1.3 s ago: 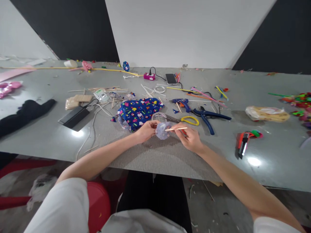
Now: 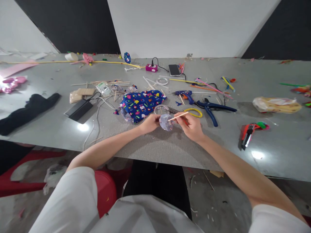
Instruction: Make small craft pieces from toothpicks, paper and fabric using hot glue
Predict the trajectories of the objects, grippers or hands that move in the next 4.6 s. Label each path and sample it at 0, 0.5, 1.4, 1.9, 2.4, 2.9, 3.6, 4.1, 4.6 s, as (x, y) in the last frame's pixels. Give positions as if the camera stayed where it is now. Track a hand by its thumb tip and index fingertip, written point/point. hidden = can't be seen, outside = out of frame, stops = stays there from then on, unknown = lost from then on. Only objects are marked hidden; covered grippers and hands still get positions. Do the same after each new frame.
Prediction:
small pale fabric circle on a wooden stick: (168, 121) (168, 122) (168, 123) (168, 126) (169, 126) (168, 127) (165, 125) (163, 124) (161, 123)
left hand: (166, 125)/(167, 124) (165, 126)/(168, 125) (165, 114)/(166, 118) (165, 122)/(167, 118) (168, 127)/(169, 126) (168, 127)/(167, 126) (167, 122)/(164, 125) (165, 118)/(164, 121) (163, 114)/(160, 119)
right hand: (177, 119)/(174, 117) (176, 120)/(173, 119) (174, 123)/(172, 123) (173, 124)/(171, 124) (171, 125)/(169, 125) (171, 125)/(168, 124) (180, 115)/(179, 114) (183, 114)/(182, 116) (183, 116)/(183, 117)

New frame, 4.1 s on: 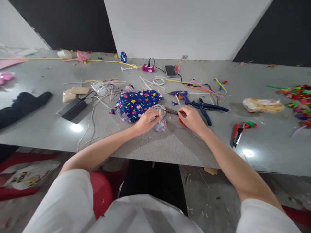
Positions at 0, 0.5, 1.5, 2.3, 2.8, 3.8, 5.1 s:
thin white tape roll: (158, 111) (158, 111) (158, 111) (158, 111) (160, 112) (173, 108) (194, 100)
left hand: (162, 117)/(160, 120) (159, 114)/(156, 118) (158, 113)/(157, 118) (154, 111)/(155, 115) (152, 107)/(153, 113) (154, 110)/(154, 115) (156, 113)/(157, 118)
right hand: (179, 114)/(178, 115) (179, 115)/(179, 116) (213, 98)/(212, 100) (198, 103)/(196, 103) (166, 122)/(163, 119) (184, 107)/(181, 110) (208, 95)/(202, 101)

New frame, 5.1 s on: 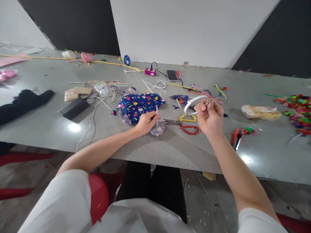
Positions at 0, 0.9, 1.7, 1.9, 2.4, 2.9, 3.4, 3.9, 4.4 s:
thin white tape roll: (197, 105) (173, 120) (167, 121) (166, 122) (166, 122) (166, 122) (169, 122) stops
left hand: (158, 115)/(158, 120) (159, 114)/(156, 119) (158, 113)/(154, 119) (158, 113)/(154, 119) (159, 114)/(155, 119) (160, 115)/(156, 121) (162, 120)/(158, 123) (158, 126)/(160, 127) (158, 125)/(161, 127)
right hand: (210, 101)/(203, 106) (172, 123)/(174, 124) (173, 125)/(173, 126) (173, 125)/(172, 127) (172, 126)/(172, 127) (172, 126)/(172, 126) (173, 128)/(171, 129) stops

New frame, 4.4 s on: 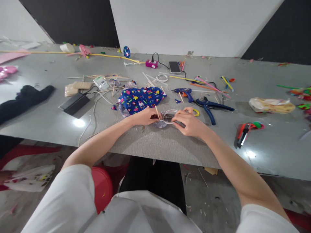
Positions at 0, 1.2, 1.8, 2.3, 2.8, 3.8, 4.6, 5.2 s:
small pale fabric circle on a wooden stick: (160, 122) (163, 126) (163, 126) (163, 129) (165, 129) (168, 121) (167, 117) (168, 118)
left hand: (160, 120)/(162, 121) (163, 123)/(164, 126) (162, 122)/(165, 125) (164, 124)/(165, 128) (165, 125)/(166, 126) (168, 123)/(168, 119) (167, 119)/(168, 116) (168, 119)/(168, 116)
right hand: (174, 123)/(173, 124) (169, 124)/(169, 126) (166, 125)/(172, 126) (167, 126)/(171, 127) (167, 126)/(170, 126) (171, 118)/(175, 122) stops

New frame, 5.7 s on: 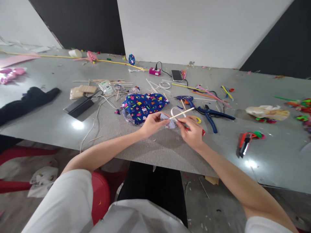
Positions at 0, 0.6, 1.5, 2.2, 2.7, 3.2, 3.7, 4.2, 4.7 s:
thin white tape roll: (178, 114) (179, 116) (176, 120) stops

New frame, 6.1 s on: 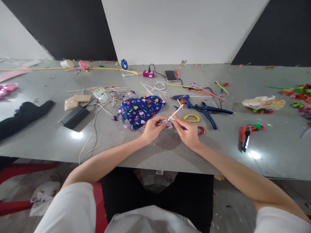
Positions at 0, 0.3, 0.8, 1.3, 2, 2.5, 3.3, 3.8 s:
left hand: (169, 122)/(169, 121) (170, 122)/(170, 123) (169, 122)/(169, 123) (170, 123)/(169, 125) (171, 123)/(170, 127) (172, 124)/(171, 126) (173, 125)/(172, 128) (169, 125)/(166, 124)
right hand: (174, 123)/(170, 117) (175, 123)/(173, 115) (174, 122)/(171, 118) (173, 122)/(172, 121) (173, 122)/(172, 122) stops

